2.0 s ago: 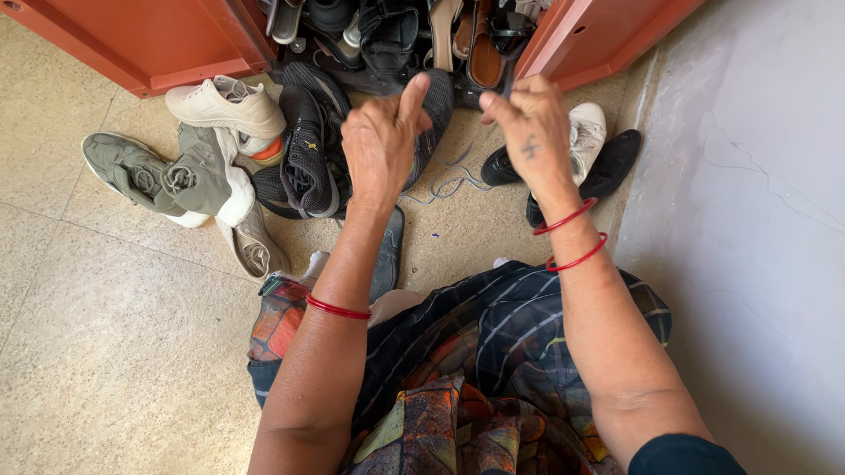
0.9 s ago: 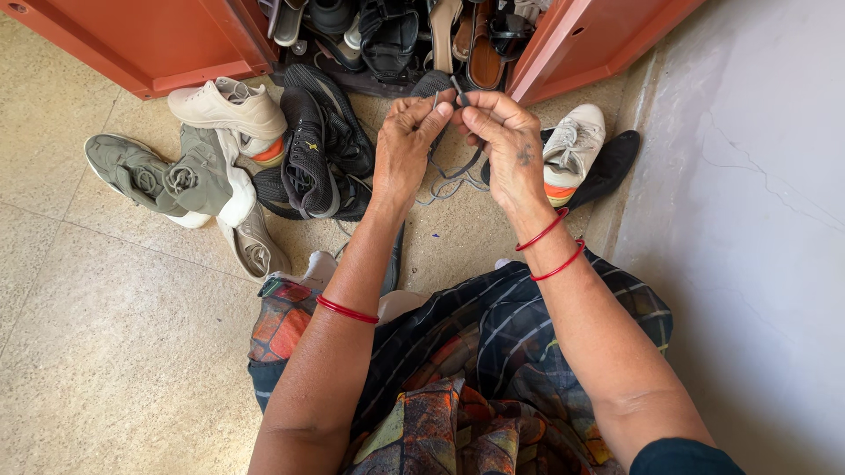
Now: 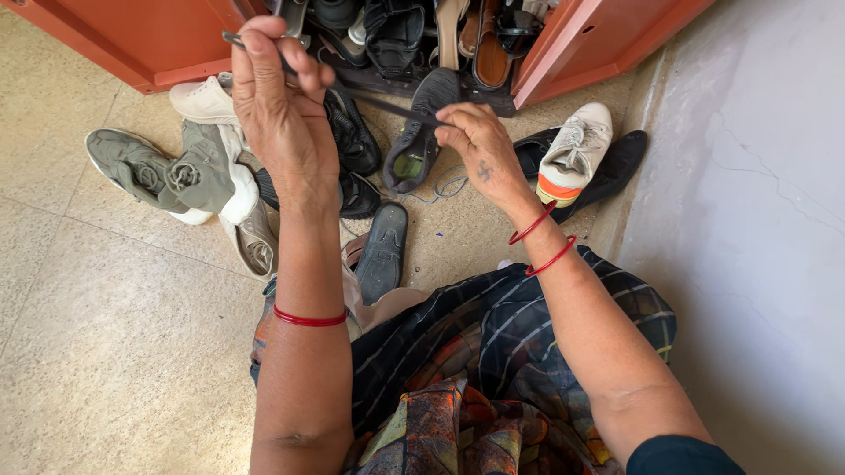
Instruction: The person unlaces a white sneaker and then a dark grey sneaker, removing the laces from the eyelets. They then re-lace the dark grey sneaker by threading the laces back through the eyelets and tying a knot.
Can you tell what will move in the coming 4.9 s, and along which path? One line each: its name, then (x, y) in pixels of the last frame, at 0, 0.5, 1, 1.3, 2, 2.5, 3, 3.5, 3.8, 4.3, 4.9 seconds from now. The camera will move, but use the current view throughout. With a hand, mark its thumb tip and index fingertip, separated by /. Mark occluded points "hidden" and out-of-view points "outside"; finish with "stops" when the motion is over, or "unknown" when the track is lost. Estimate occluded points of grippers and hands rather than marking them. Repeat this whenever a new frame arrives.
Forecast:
dark grey knit sneaker: (422, 129) (422, 129) (422, 129) (435, 106) (341, 95) (192, 129) (134, 132) (136, 147) (139, 143) (43, 155) outside
dark grey shoelace: (370, 100) (373, 72) (402, 97) (387, 112) (389, 129) (392, 128) hidden hidden hidden hidden hidden
left hand: (250, 42)/(285, 35) (373, 76)/(393, 76) (407, 100)/(421, 97) (392, 117)/(403, 110) (388, 138)/(384, 127) (391, 140)/(384, 135) (384, 126)/(372, 122) (382, 138)/(373, 132) (376, 130)/(366, 124) (370, 139)/(362, 128) (364, 141)/(358, 134)
right hand: (437, 135)/(440, 131) (468, 142)/(467, 130) (451, 158)/(461, 153) (437, 156)/(484, 138) (466, 139)/(471, 135) (442, 149)/(436, 112) (409, 164)/(399, 137) (412, 160)/(405, 138) (402, 168)/(392, 145) (386, 178)/(376, 159) (380, 185)/(368, 168)

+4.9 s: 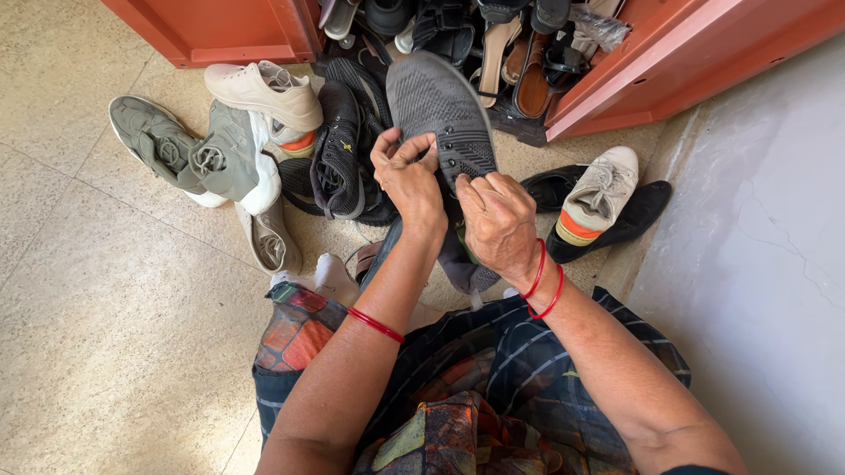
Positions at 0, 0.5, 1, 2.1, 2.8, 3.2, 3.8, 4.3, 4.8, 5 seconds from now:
dark grey knit sneaker: hidden hidden (462, 116) (498, 106) (504, 101) (494, 105) (484, 112) (491, 110) (487, 109) (482, 107)
left hand: (438, 146)/(434, 139) (441, 141)/(439, 130) (446, 119)/(451, 112) (476, 123)/(470, 114) (477, 132)/(483, 122) (474, 140)/(483, 126) (474, 146)/(477, 132) (481, 141)/(491, 131) (481, 139)/(495, 136) (474, 135)/(483, 129)
right hand: (466, 194)/(459, 176) (464, 195)/(457, 179) (456, 181)/(503, 108) (530, 117)/(521, 96) (529, 117)/(532, 109) (523, 125)/(519, 110) (525, 124)/(517, 114) (523, 128)/(519, 108) (519, 129)/(525, 112) (513, 129)/(525, 114)

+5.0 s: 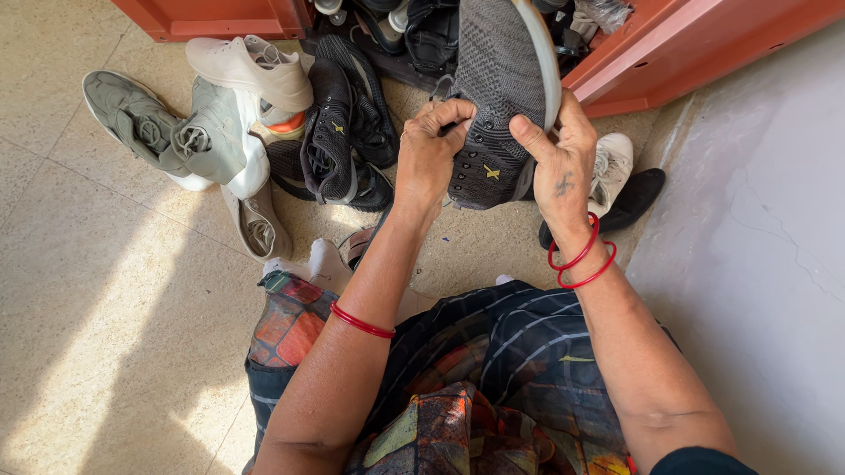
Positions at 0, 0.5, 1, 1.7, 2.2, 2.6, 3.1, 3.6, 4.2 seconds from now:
dark grey knit sneaker: (502, 100) (507, 101) (511, 109) (505, 88) (477, 106) (477, 115) (469, 122) (465, 122) (468, 160)
dark grey shoelace: (442, 87) (446, 88) (451, 94) (440, 124) (427, 111) hidden hidden hidden hidden
left hand: (470, 122)/(479, 115) (467, 121)/(489, 116) (490, 124)/(501, 108) (505, 157)/(521, 97) (492, 122)/(488, 99) (498, 141)/(487, 113) (477, 135)/(468, 119) (469, 128)/(456, 121) (481, 126)/(471, 110)
right hand: (511, 117)/(524, 100) (521, 113)/(531, 88) (539, 105)/(538, 89) (514, 137)/(552, 79) (516, 148)/(507, 110) (517, 150)/(509, 112) (501, 164)/(492, 123) (493, 157)/(485, 131) (508, 156)/(515, 140)

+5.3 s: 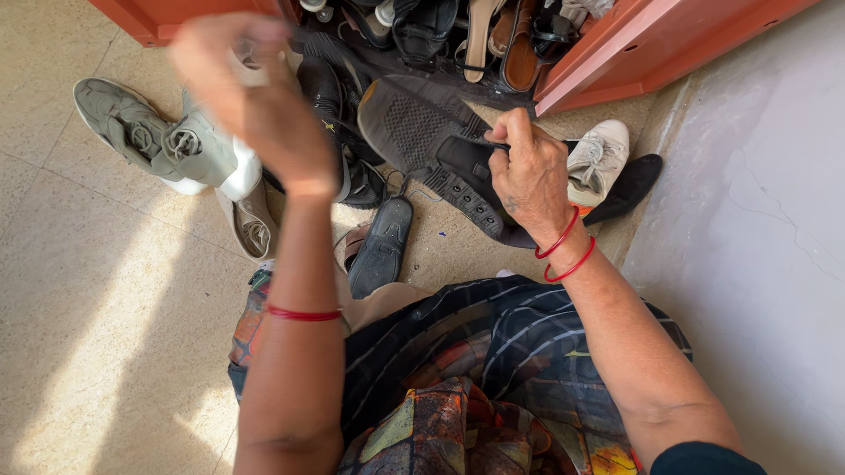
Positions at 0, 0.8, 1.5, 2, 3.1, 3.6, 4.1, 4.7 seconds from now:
dark grey knit sneaker: (452, 156) (450, 144) (509, 115) (499, 112) (615, 79) (586, 93) (625, 95) (713, 105)
dark grey shoelace: (403, 178) (381, 167) (452, 140) (464, 171) (502, 152) (466, 164) (461, 92) (524, 97)
left hand: (280, 31)/(281, 38) (324, 32)/(320, 44) (481, 159)/(427, 102) (476, 102)/(447, 96) (514, 158)/(490, 91) (502, 131)/(494, 129) (439, 94)/(440, 76) (445, 100)/(444, 86)
right hand: (504, 143)/(504, 129) (510, 142)/(506, 127) (574, 115)/(566, 104) (539, 136)/(532, 130) (640, 69)/(670, 50) (624, 75)/(649, 53) (659, 81)/(690, 52) (681, 88)/(743, 78)

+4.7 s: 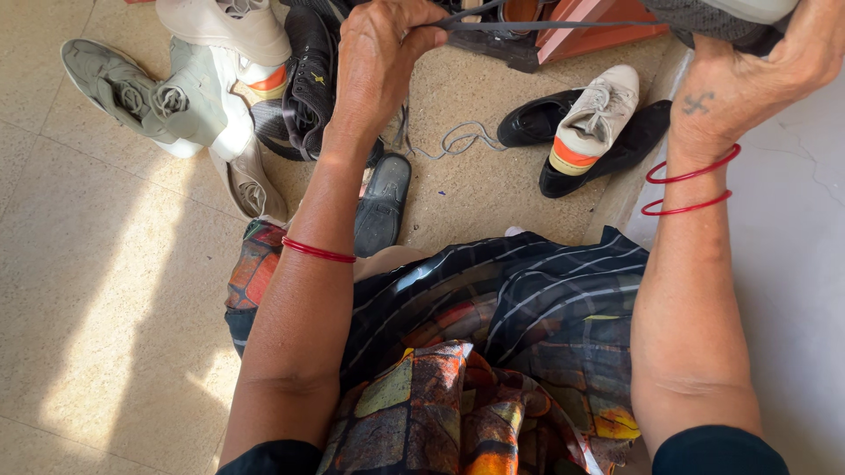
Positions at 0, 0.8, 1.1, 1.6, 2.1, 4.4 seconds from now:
dark grey knit sneaker: (733, 20) (737, 31) (694, 27) (619, 42) (598, 46) (658, 34)
dark grey shoelace: (528, 25) (516, 43) (536, 78) (572, 27) (575, 30) (519, 89)
left hand: (444, 32)/(443, 17) (468, 62)/(471, 54) (518, 102)/(520, 80) (571, 50)/(553, 38) (578, 64)/(562, 65) (488, 23)/(494, 20)
right hand: (698, 4)/outside (710, 16)/outside (667, 26)/outside (583, 34)/(669, 16) (584, 41)/(651, 26) (620, 15)/(699, 1)

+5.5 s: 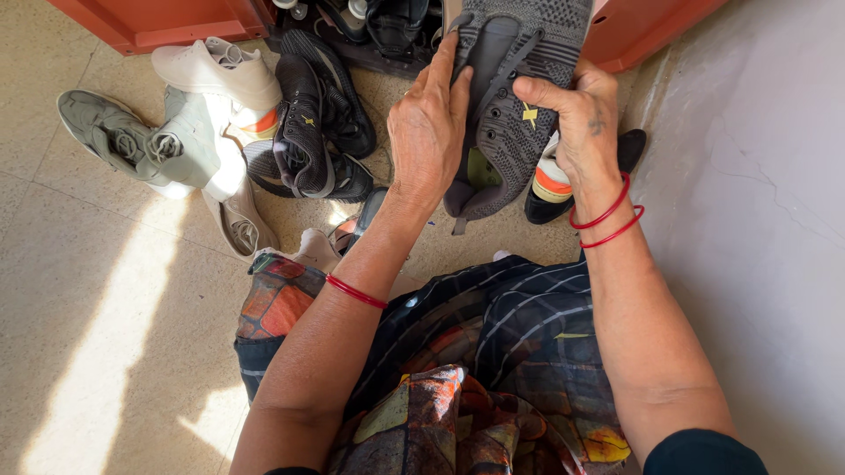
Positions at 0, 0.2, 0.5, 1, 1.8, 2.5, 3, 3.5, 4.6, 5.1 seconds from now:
dark grey knit sneaker: (508, 95) (489, 109) (460, 107) (453, 106) (473, 153) (473, 154) (472, 155) (465, 135) (468, 140) (468, 142)
dark grey shoelace: (502, 73) (482, 73) (453, 108) (460, 75) (496, 102) (486, 108) (466, 116) (479, 97) (473, 95) (481, 91)
left hand: (464, 71)/(446, 32) (436, 78)/(425, 57) (415, 87)/(403, 70) (420, 92)/(409, 70) (443, 129)/(442, 110) (442, 129)/(442, 109) (446, 129)/(445, 109) (430, 118)/(428, 100) (444, 121)/(440, 102) (446, 121)/(442, 103)
right hand: (518, 87)/(527, 64) (497, 85)/(507, 68) (479, 94)/(503, 67) (442, 159)/(439, 154) (482, 121)/(489, 103) (516, 80)/(511, 73) (489, 131)/(479, 129) (421, 199)/(414, 199) (474, 110)/(464, 109) (467, 123)/(469, 123)

